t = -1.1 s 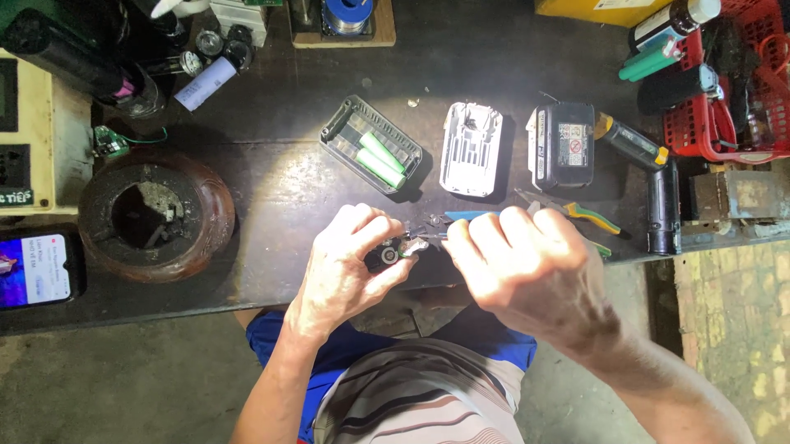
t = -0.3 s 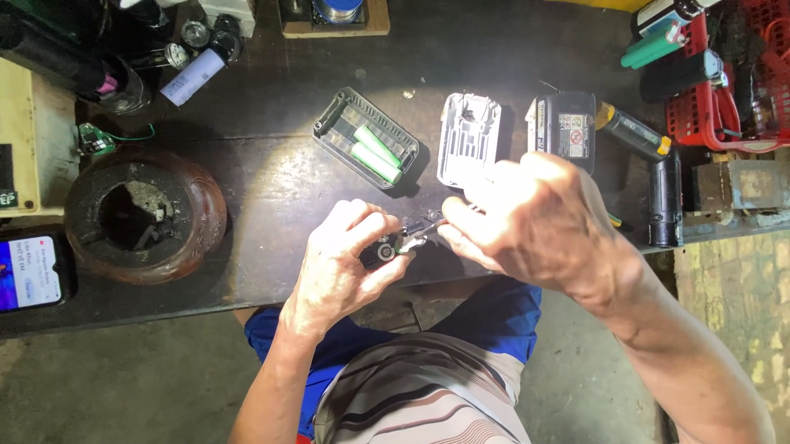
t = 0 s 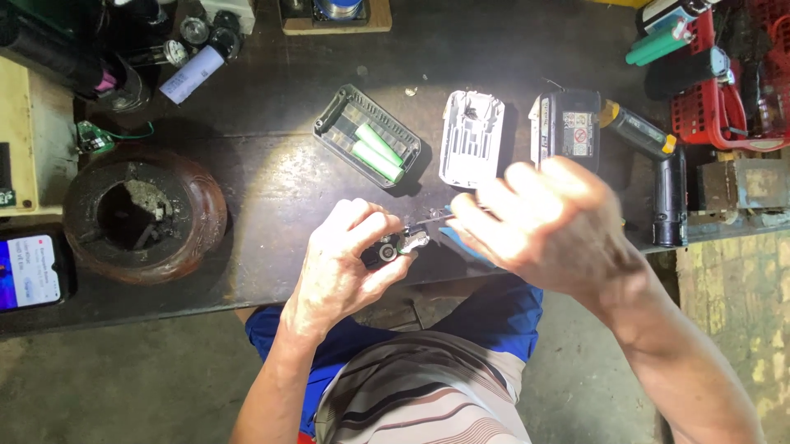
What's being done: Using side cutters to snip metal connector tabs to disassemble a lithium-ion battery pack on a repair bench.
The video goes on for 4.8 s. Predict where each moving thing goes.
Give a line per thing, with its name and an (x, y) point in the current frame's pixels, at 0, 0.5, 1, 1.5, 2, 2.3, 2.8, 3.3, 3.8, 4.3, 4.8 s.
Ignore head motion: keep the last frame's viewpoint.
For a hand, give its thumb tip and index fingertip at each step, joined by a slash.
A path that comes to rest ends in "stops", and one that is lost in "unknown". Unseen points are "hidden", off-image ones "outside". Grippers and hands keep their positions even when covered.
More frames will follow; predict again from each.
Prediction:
dark metal cutters: (447, 218) (452, 222) (454, 223) (448, 236) (444, 226) (445, 236) (449, 220) (448, 220) (452, 221) (455, 237) (489, 232)
right hand: (443, 208)/(469, 201) (454, 205)/(497, 229) (455, 212)/(494, 232) (459, 220)/(489, 247) (467, 202)/(503, 254) (478, 230)/(480, 239) (455, 213)/(500, 221) (451, 231)/(492, 216) (457, 221)/(491, 219) (460, 240)/(476, 240) (490, 235)/(491, 222)

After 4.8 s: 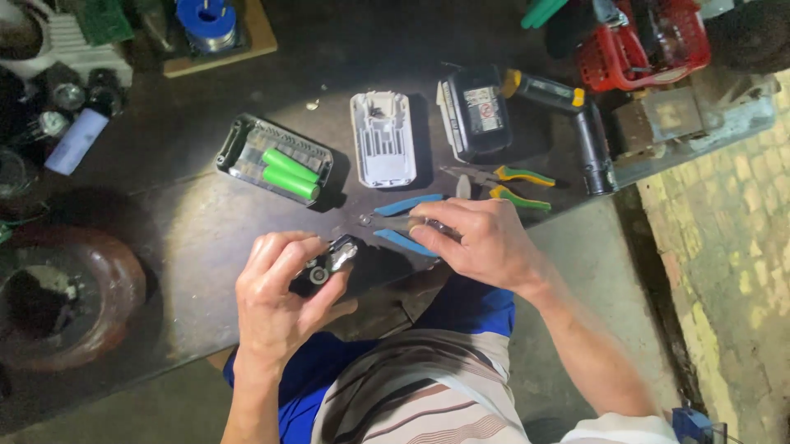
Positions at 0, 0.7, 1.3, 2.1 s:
dark metal cutters: (417, 224) (476, 202) (483, 202) hidden
yellow-green long-nose pliers: (496, 183) (496, 183) (500, 172) (448, 227)
left hand: (343, 265)/(325, 251) (372, 277)/(326, 249) (341, 266)/(321, 251) (347, 270)/(327, 251)
right hand: (415, 229)/(414, 215) (476, 209)/(468, 192) (491, 184)/(512, 169) (441, 249)/(465, 234)

